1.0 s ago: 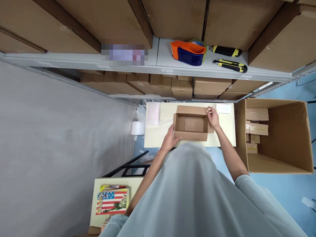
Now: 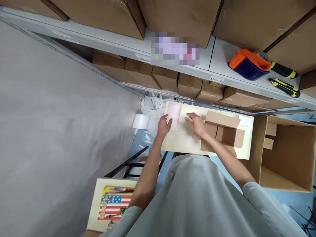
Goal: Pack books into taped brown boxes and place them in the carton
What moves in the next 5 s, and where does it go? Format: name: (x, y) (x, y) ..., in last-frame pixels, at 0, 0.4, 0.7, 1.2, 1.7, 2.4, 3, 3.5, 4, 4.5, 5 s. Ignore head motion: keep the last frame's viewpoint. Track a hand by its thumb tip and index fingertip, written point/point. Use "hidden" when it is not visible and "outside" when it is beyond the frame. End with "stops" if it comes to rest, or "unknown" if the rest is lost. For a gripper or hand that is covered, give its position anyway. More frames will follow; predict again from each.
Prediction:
white wrapped book: (174, 115) (174, 113) (171, 109) (229, 128) (235, 129) (218, 132) (225, 137) (247, 142) stops
left hand: (171, 119)/(169, 115) (171, 118)/(169, 113) (168, 113)/(167, 111) (210, 129)/(209, 122) (211, 129)/(209, 122) (206, 134)/(206, 128) (207, 134)/(206, 128) (197, 132)/(193, 125) (213, 152)/(211, 133) (206, 132)/(205, 116) (208, 135)/(208, 116)
right hand: (187, 118)/(185, 116) (174, 116)/(176, 116) (172, 114)/(172, 114) (226, 131)/(220, 129) (234, 134)/(228, 130) (217, 131)/(214, 129) (218, 135)/(215, 130) (246, 140)/(246, 136) (227, 155)/(231, 139) (231, 138)/(238, 125) (232, 136)/(245, 123)

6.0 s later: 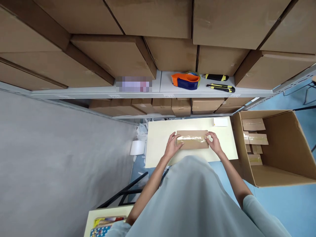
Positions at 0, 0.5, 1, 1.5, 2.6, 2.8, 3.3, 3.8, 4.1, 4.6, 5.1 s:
orange and blue tape dispenser: (186, 81) (186, 81) (186, 81) (186, 81) (180, 83) (185, 103) (194, 136) (191, 147) (191, 149) (190, 150) (189, 155)
left hand: (182, 142)/(181, 136) (180, 137)/(180, 135) (179, 137)/(179, 135) (177, 112)/(178, 109) (181, 99)/(183, 96) (186, 116)/(188, 115) (194, 148)/(194, 141) (184, 139)/(186, 138) (183, 142)/(185, 141) (181, 141)/(182, 142) (176, 144)/(178, 145)
right hand: (205, 137)/(206, 136) (205, 135)/(204, 134) (205, 135)/(205, 133) (199, 113)/(198, 108) (185, 93)/(185, 87) (186, 111)/(188, 108) (191, 142)/(194, 139) (191, 154)/(192, 146) (191, 157)/(193, 147) (188, 156)/(192, 151) (187, 160)/(193, 159)

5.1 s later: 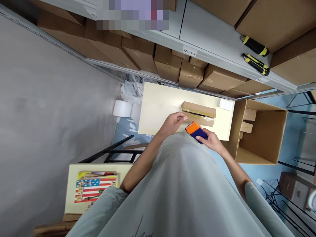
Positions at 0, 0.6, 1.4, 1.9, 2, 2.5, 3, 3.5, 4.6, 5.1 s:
orange and blue tape dispenser: (197, 132) (201, 116) (197, 113) (198, 114) (199, 115) (200, 116) (226, 119) (231, 121) (222, 120) (226, 108)
left hand: (187, 117)/(187, 119) (180, 110)/(179, 112) (180, 110)/(179, 111) (187, 119)/(184, 105) (190, 123)/(188, 105) (192, 123)/(187, 106) (193, 122)/(186, 106) unknown
right hand: (195, 136)/(199, 136) (200, 120)/(207, 122) (194, 117)/(201, 118) (194, 119)/(202, 119) (194, 119)/(202, 119) (194, 121)/(204, 122) (226, 123)/(226, 123) (234, 125)/(232, 125) (220, 122)/(222, 122) (229, 114)/(228, 109)

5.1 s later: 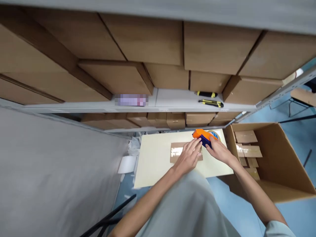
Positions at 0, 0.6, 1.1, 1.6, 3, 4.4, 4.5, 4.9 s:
orange and blue tape dispenser: (205, 138) (174, 97) stops
left hand: (199, 153)/(204, 141) (173, 116)/(177, 106) (176, 122)/(178, 113) (176, 154)/(170, 146) (175, 150)/(176, 149) (170, 153)/(172, 159) (170, 156)/(173, 162) (170, 158)/(171, 162)
right hand: (206, 143)/(206, 139) (177, 102)/(177, 99) (179, 102)/(180, 96) (208, 145)/(207, 139) (202, 148)/(202, 142) (204, 152)/(203, 157) (204, 157)/(204, 163) (206, 159)/(204, 162)

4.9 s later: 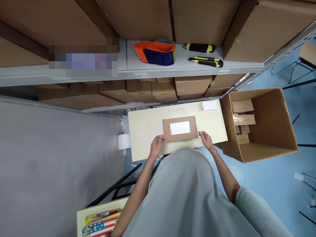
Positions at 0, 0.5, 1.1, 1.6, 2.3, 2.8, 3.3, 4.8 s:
white adhesive label: (209, 105) (209, 105) (209, 105) (209, 105) (218, 102) (221, 105) (232, 111) (171, 133)
left hand: (162, 134)/(164, 137) (180, 115)/(179, 114) (203, 108)/(205, 107) (204, 108)/(206, 107) (210, 110)/(214, 103) (209, 111)/(214, 103) (212, 111)/(214, 105) (158, 135)/(161, 134)
right hand: (201, 131)/(199, 135) (214, 117)/(212, 115) (202, 110)/(200, 108) (204, 108)/(201, 108) (227, 101)/(224, 103) (230, 105)/(227, 108) (240, 110)/(236, 113) (174, 136)/(179, 135)

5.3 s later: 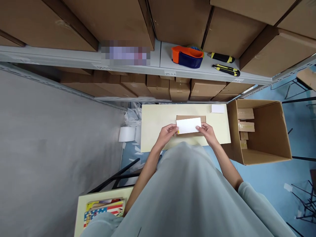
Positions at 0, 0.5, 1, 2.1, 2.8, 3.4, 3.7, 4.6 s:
white adhesive label: (189, 126) (193, 121) (192, 121) (196, 124) (193, 127) (183, 128) (178, 128) (113, 104)
left hand: (180, 127)/(178, 128) (193, 128)/(193, 124) (195, 127)/(194, 123) (198, 128)/(197, 126) (192, 127)/(190, 128) (180, 128)/(179, 129) (166, 127)/(168, 129) (63, 158)/(75, 156)
right hand: (196, 126)/(197, 128) (193, 124)/(194, 125) (197, 127)/(195, 127) (197, 128)/(197, 130) (197, 130)/(198, 132) (186, 132)/(187, 129) (181, 128)/(185, 130) (102, 108)/(113, 107)

